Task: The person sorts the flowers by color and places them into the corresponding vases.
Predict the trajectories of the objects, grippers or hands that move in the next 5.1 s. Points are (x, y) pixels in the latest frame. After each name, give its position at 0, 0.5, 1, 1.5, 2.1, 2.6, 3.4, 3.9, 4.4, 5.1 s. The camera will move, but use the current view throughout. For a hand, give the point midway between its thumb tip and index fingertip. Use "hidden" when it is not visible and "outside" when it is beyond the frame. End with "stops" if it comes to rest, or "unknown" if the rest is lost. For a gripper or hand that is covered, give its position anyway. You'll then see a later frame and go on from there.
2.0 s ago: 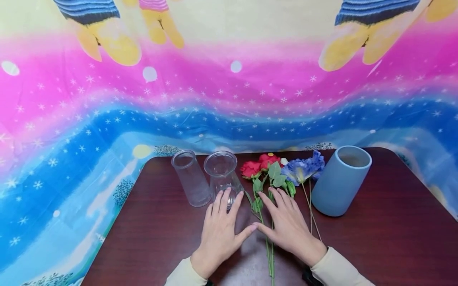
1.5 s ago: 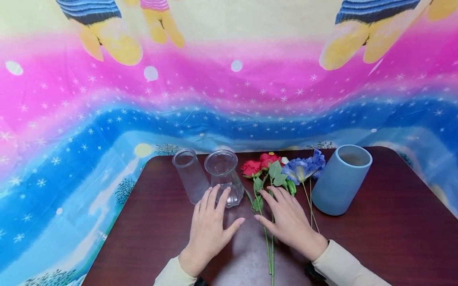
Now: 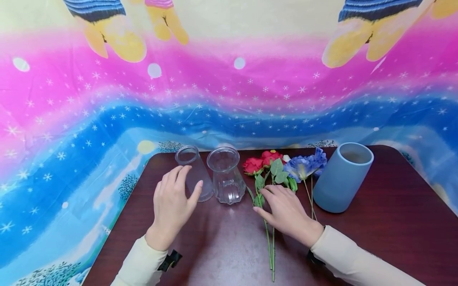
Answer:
left hand: (197, 175) (186, 165) (179, 154) stops
right hand: (259, 200) (259, 199) (260, 201) (261, 204) (265, 212) (266, 214) (266, 216) (267, 216) (270, 213) (274, 205)

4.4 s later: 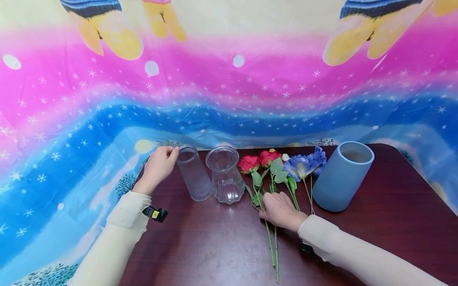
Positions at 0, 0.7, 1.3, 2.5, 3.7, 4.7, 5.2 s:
red rose with leafy stem: (257, 192) (259, 185) (256, 182) (267, 161) (266, 148) (264, 125) (254, 116)
right hand: (270, 213) (274, 205) (268, 202) (267, 180) (256, 166) (246, 142) (240, 133)

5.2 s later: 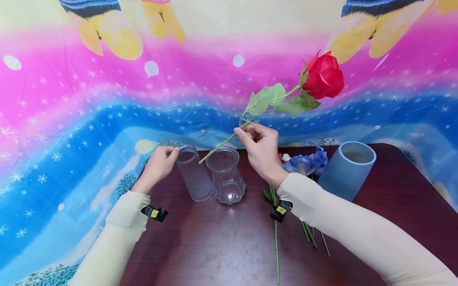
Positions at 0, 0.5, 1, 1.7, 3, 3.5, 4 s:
red rose with leafy stem: (254, 116) (242, 112) (230, 112) (215, 124) (194, 133) (191, 133) (190, 132)
right hand: (240, 133) (227, 126) (220, 130) (208, 143) (192, 154) stops

